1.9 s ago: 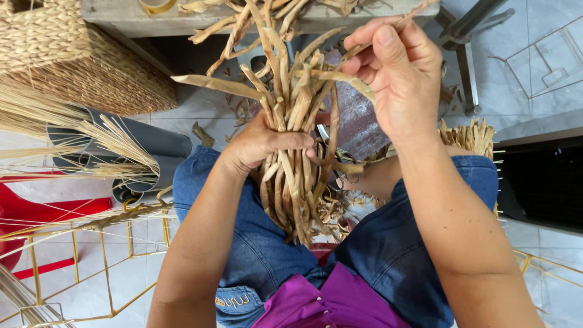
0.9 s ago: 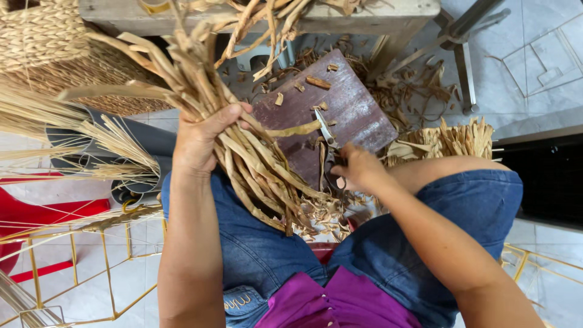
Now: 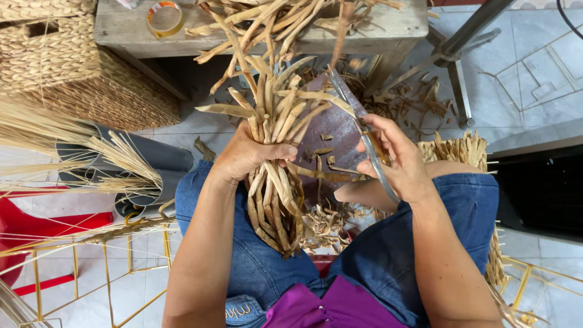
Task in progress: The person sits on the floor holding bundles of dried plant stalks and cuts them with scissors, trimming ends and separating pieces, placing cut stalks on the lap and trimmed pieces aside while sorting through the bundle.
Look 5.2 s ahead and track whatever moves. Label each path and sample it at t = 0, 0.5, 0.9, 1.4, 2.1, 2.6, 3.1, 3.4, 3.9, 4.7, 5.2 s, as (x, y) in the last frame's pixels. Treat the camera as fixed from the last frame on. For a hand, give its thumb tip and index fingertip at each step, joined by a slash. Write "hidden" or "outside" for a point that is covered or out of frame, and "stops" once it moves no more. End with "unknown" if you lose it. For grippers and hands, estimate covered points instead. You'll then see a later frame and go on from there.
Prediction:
bundle of thick tan dried stalks: (271, 155) (276, 159) (220, 138) (222, 144) (232, 156) (232, 150) (198, 144) (191, 143) (207, 148) (170, 154) (169, 144)
metal scissors: (363, 128) (368, 139) (428, 154) (353, 187) (360, 174) (372, 175) (407, 175) (365, 191) (361, 184) (340, 170) (343, 158)
left hand: (293, 150)/(290, 139) (296, 153)/(294, 144) (230, 125)/(222, 114) (221, 133)/(207, 119) (243, 160)/(233, 143) (245, 151)/(234, 134) (179, 133)/(170, 127) (158, 133)/(153, 130) (185, 138)/(179, 131) (112, 144)/(117, 144) (134, 139)/(133, 127)
right hand: (357, 168)/(365, 121) (363, 166)/(373, 128) (418, 178)/(415, 147) (371, 200)/(340, 191) (372, 183)/(349, 172) (366, 186)/(361, 172) (398, 188)/(392, 172) (353, 212)/(355, 181) (351, 207)/(351, 185) (338, 189)/(352, 165) (354, 176)/(356, 162)

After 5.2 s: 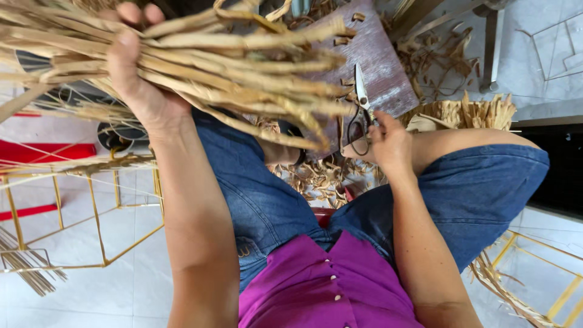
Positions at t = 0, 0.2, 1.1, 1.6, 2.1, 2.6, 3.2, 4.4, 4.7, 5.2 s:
bundle of thick tan dried stalks: (169, 56) (153, 62) (144, 93) (155, 89) (255, 105) (280, 102) (359, 102) (367, 68) (360, 28) outside
left hand: (123, 42)/(121, 25) (70, 48)/(79, 27) (51, 82)/(74, 63) (85, 67)/(92, 59) (298, 109)/(280, 79) (307, 110)/(306, 98) (362, 108)/(359, 95) (384, 91)/(384, 85) (381, 36)/(376, 32) outside
right hand: (371, 128)/(375, 112) (367, 126)/(365, 116) (319, 173)/(330, 173) (365, 191)/(359, 188) (336, 190)/(358, 132) (295, 180)/(330, 109) (365, 121)/(392, 69) (480, 24)/outside outside outside

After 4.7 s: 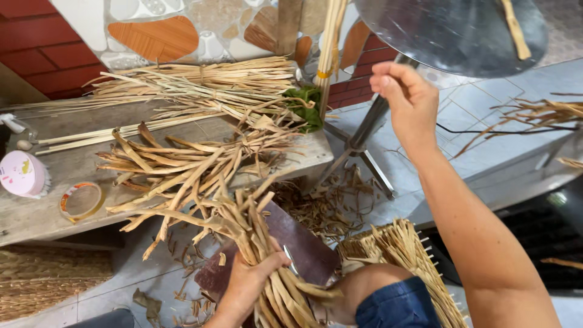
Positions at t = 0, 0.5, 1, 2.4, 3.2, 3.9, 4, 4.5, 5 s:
bundle of thick tan dried stalks: (264, 255) (206, 258) (203, 255) (168, 278) (177, 266) (179, 254) (185, 247) (187, 250) (199, 255)
tied bundle of brown crooked stalks: (210, 164) (210, 164) (202, 162) (178, 167) (166, 165) stops
bundle of thin pale greenish stalks: (214, 96) (214, 96) (214, 96) (214, 96) (209, 98) (257, 59) (238, 82) (214, 193) (230, 199)
left hand: (282, 255)/(278, 250) (224, 247)/(221, 241) (218, 240)/(215, 235) (187, 275)/(184, 269) (196, 255)/(193, 250) (194, 240)/(192, 235) (202, 235)/(198, 231) (213, 254)/(213, 236) (212, 259)/(217, 238)
right hand: (381, 85)/(374, 75) (297, 140)/(290, 135) (216, 161)/(217, 137) (218, 181)/(212, 154) (234, 123)/(243, 91) (250, 87)/(262, 60) (245, 121)/(255, 98) (242, 257)/(238, 203) (261, 223)/(256, 214)

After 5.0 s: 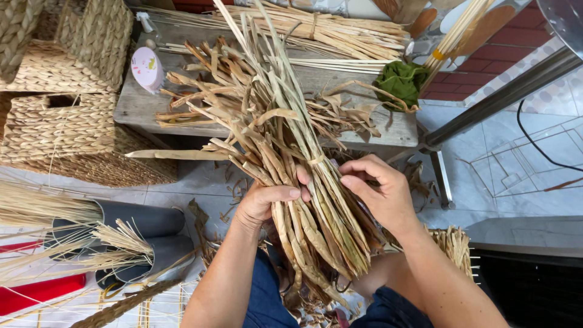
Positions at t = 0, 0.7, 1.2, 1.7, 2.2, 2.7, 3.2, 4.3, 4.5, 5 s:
bundle of thick tan dried stalks: (284, 187) (250, 173) (291, 191) (287, 168) (357, 234) outside outside outside (359, 327) outside
bundle of thin pale greenish stalks: (310, 150) (260, 133) (318, 149) (326, 46) stops
single flat pale tying strand: (318, 161) (399, 154) (389, 82) outside (326, 167) (360, 289) outside (377, 311) (381, 302) (370, 309)
left hand: (295, 194)/(302, 178) (261, 164)/(261, 146) (309, 196)/(311, 182) (307, 173)/(307, 163) (369, 256)/(381, 225) outside/(496, 324) outside (364, 296)/(369, 291) (364, 305)/(369, 294) (363, 300)/(368, 298)
right hand: (347, 179)/(345, 169) (406, 160)/(403, 158) (330, 194)/(325, 178) (392, 28)/(392, 31) (403, 218)/(393, 205) outside outside outside outside outside

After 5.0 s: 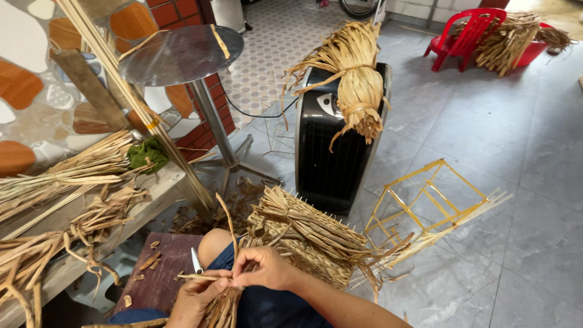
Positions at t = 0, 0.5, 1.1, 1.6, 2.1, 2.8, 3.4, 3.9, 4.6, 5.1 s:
bundle of thick tan dried stalks: (221, 302) (181, 326) outside (212, 327) (212, 326) (215, 318) (204, 324) outside outside (188, 275)
single flat pale tying strand: (210, 277) (240, 283) (244, 295) (242, 289) (243, 286) (245, 282) (245, 289) (243, 291) (236, 296) (218, 254)
left hand: (222, 281)/(227, 276) (233, 284)/(234, 280) (238, 287)/(234, 286) (231, 311)/(224, 303) (232, 308)/(225, 303) (246, 275)/(252, 271) (240, 287)/(233, 284) (237, 294)/(233, 288) outside/(217, 284) (241, 320)/(229, 291)
right hand: (235, 284)/(237, 278) (244, 268)/(236, 265) (256, 271)/(248, 265) (268, 270)/(269, 266) (273, 263)/(273, 263) (246, 263)/(244, 255) (250, 267)/(242, 265) (248, 269)/(243, 266) (250, 303)/(228, 268) (229, 250)/(202, 233)

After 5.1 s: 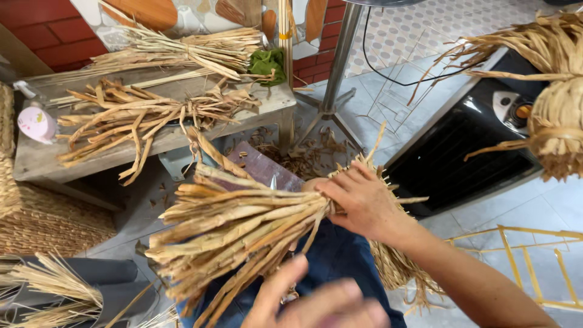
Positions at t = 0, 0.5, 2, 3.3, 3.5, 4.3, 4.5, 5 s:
metal scissors: (273, 185) (273, 185) (273, 185) (273, 185) (277, 201) (293, 207) (306, 172) (290, 150)
tied bundle of brown crooked stalks: (159, 113) (159, 113) (165, 112) (131, 160) (122, 178) (186, 167) (206, 161) (257, 172)
right hand: (331, 212)/(318, 183) (362, 11)/outside (217, 115)/(207, 95) (286, 148)/(287, 144) (271, 215)/(270, 206) (284, 206)/(284, 184) (294, 194)/(295, 169) (279, 170)/(277, 144)

